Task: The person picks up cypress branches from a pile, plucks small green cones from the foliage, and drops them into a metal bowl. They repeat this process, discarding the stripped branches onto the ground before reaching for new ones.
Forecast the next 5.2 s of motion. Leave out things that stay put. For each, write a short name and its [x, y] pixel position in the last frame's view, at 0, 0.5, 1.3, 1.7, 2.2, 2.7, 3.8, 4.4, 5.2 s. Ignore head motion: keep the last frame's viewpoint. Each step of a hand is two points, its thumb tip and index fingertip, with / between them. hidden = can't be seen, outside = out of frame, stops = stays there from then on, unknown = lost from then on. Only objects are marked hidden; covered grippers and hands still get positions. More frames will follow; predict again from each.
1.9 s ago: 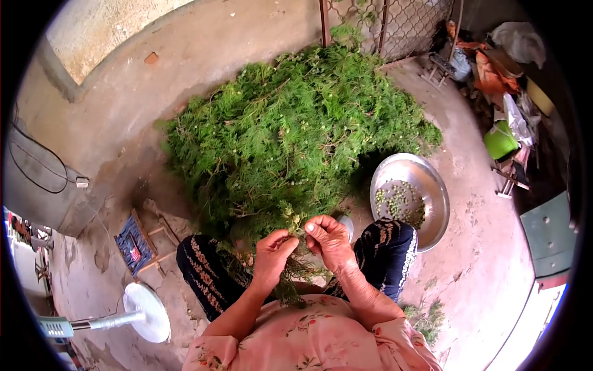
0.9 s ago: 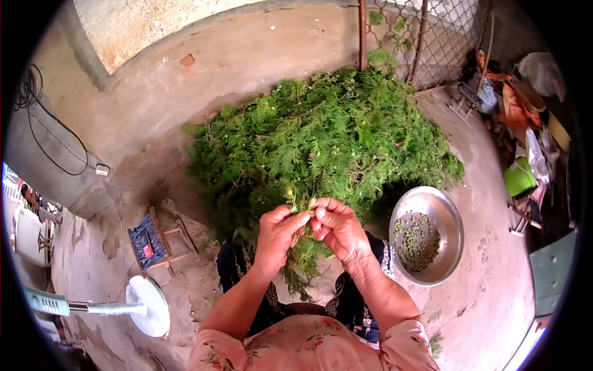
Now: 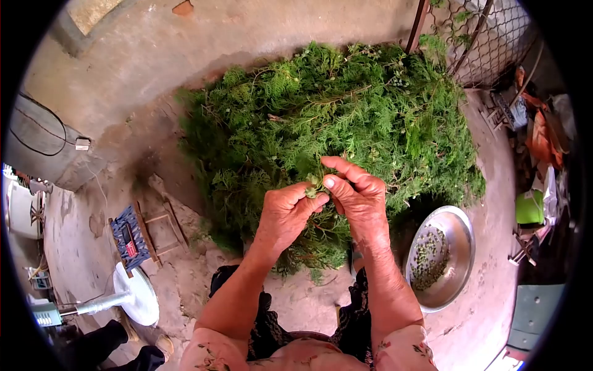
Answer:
cypress branch with thin stem: [310, 223] [309, 216] [310, 221] [309, 217] [314, 222] [310, 215] [317, 218] [310, 221] [300, 203]
left hand: [323, 197]/[322, 195] [318, 186]/[318, 182] [316, 190]/[319, 190] [313, 190]/[315, 189] [324, 194]/[323, 200] [305, 173]/[310, 178] [321, 190]/[323, 193] [313, 197]/[315, 191] [333, 209]/[317, 211]
right hand: [327, 182]/[325, 167] [330, 176]/[327, 168] [335, 185]/[328, 181] [365, 170]/[352, 166] [327, 189]/[329, 181] [351, 175]/[345, 173] [351, 176]/[350, 172] [313, 199]/[319, 193] [360, 174]/[354, 168]

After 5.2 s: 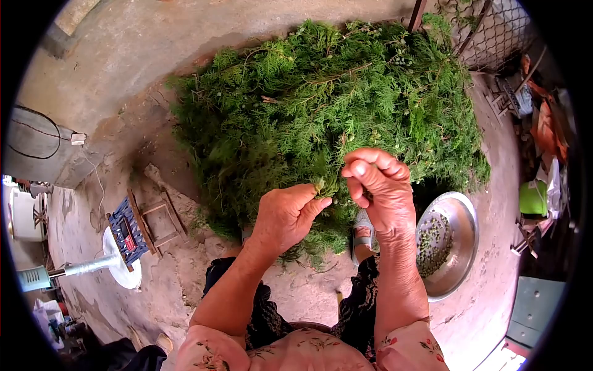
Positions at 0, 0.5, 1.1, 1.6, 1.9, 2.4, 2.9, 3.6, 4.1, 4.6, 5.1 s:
cypress branch with thin stem: [292, 195] [285, 193] [275, 209] [258, 229] [240, 225] [246, 238] [261, 213] [296, 207] [293, 220] [291, 257] [289, 265]
left hand: [329, 201]/[311, 203] [331, 208]/[318, 208] [350, 216]/[338, 217] [250, 175]/[264, 191] [167, 171]/[185, 193] [189, 164]/[202, 182] [194, 176]/[182, 155] [286, 210]/[285, 205] [276, 194]/[285, 189] [332, 225]/[315, 231] [328, 223]/[330, 225]
right hand: [359, 164]/[352, 156] [332, 193]/[324, 178] [358, 196]/[360, 190] [449, 226]/[447, 224] [461, 239]/[459, 239] [341, 222]/[341, 198] [336, 229]/[328, 216] [346, 232]/[339, 221] [345, 234]/[335, 219] [328, 226]/[331, 200] [372, 209]/[368, 202]

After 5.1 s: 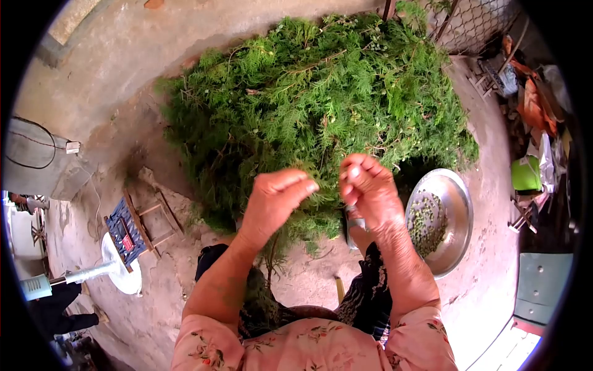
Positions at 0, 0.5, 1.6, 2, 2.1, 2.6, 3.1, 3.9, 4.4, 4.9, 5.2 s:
cypress branch with thin stem: [276, 227] [244, 212] [367, 126] [483, 310] hidden hidden hidden hidden hidden hidden hidden
forked cypress branch with thick stem: hidden hidden hidden hidden hidden hidden [310, 202] [290, 181] [255, 152] [271, 161] [276, 159]
left hand: [309, 183]/[312, 186] [192, 145]/[203, 150] [171, 145]/[175, 147] [183, 144]/[189, 144] [185, 144]/[191, 144] [184, 143]/[190, 145] [192, 140]/[197, 142] [191, 139]/[198, 139] [222, 125]/[235, 124] [268, 138]/[274, 139] [273, 138]/[276, 134]
right hand: [350, 168]/[346, 164] [438, 197]/[438, 192] [406, 205]/[396, 206] [454, 322]/[456, 321] [447, 335]/[449, 337] [407, 189]/[405, 185] [345, 186]/[340, 190] [346, 72]/[333, 80] [279, 98]/[270, 107] [272, 160]/[263, 159] [297, 150]/[292, 150]

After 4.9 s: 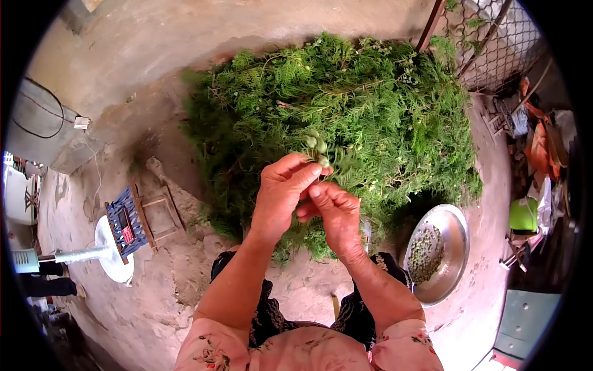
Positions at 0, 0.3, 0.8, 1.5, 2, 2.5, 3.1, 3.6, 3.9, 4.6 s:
forked cypress branch with thick stem: [317, 190] [320, 187] [341, 201] [337, 204] [338, 208] [340, 210] [333, 209] [316, 210] [316, 210] [327, 183]
left hand: [320, 168]/[324, 169] [323, 168]/[326, 164] [344, 182]/[344, 182] [345, 180]/[344, 185] [343, 181]/[344, 184] [347, 185]/[349, 186] [343, 179]/[345, 179] [282, 149]/[288, 152] [277, 147]/[283, 150] [283, 145]/[285, 138]
right hand: [317, 189]/[307, 186] [340, 181]/[334, 179] [346, 179]/[345, 182] [351, 174]/[348, 173] [365, 171]/[356, 162] [365, 172]/[354, 173] [367, 170]/[359, 175] [432, 209]/[430, 209] [426, 203]/[428, 200] [383, 172]/[376, 173]

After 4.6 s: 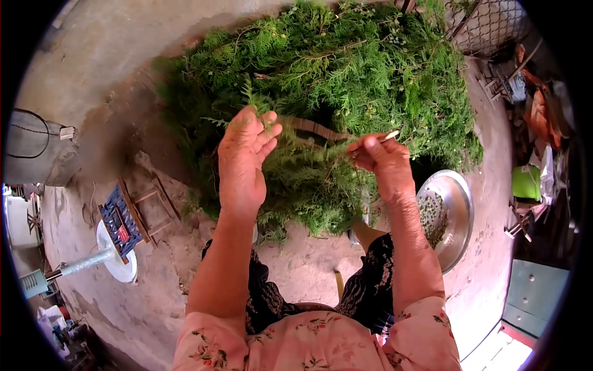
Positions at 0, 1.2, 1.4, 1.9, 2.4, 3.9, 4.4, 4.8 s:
forked cypress branch with thick stem: [306, 153] [282, 148] [288, 151] [292, 144] [302, 153] [321, 161] [314, 176] [317, 184]
left hand: [248, 116]/[254, 109] [306, 155]/[305, 146] [317, 170]/[318, 159] [306, 159]/[304, 142] [323, 169]/[322, 150] [310, 140]/[307, 148] [325, 150]/[326, 149] [329, 164]/[327, 156]
right hand: [371, 136]/[363, 138] [320, 165]/[323, 147] [312, 161]/[319, 149] [366, 130]/[363, 127] [334, 143]/[341, 138] [322, 168]/[326, 162] [321, 183]/[317, 179] [359, 141]/[352, 139]

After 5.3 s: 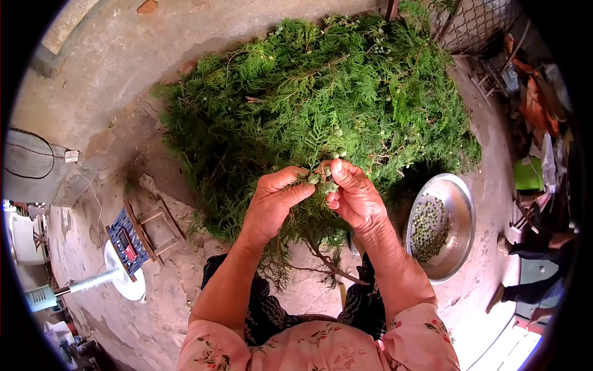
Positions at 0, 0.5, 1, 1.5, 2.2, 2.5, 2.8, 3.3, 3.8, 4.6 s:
forked cypress branch with thick stem: [301, 209] [301, 207] [307, 208] [299, 209] [341, 241] [372, 251] [392, 248] [431, 306] [412, 340] [374, 338]
left hand: [311, 186]/[313, 180] [314, 191]/[309, 189] [314, 177]/[316, 173] [314, 182]/[319, 177] [336, 189]/[340, 181] [369, 216]/[363, 196] [378, 229]/[379, 234] [437, 290]/[427, 296] [417, 334]/[401, 335] [384, 330]/[379, 328]
right hand: [340, 159]/[324, 167] [321, 175]/[320, 178] [338, 161]/[326, 164] [338, 158]/[325, 170] [384, 179]/[369, 186] [432, 202]/[422, 208] [471, 232]/[465, 226] [478, 269]/[474, 266] [407, 301]/[394, 294] [417, 325]/[433, 300]

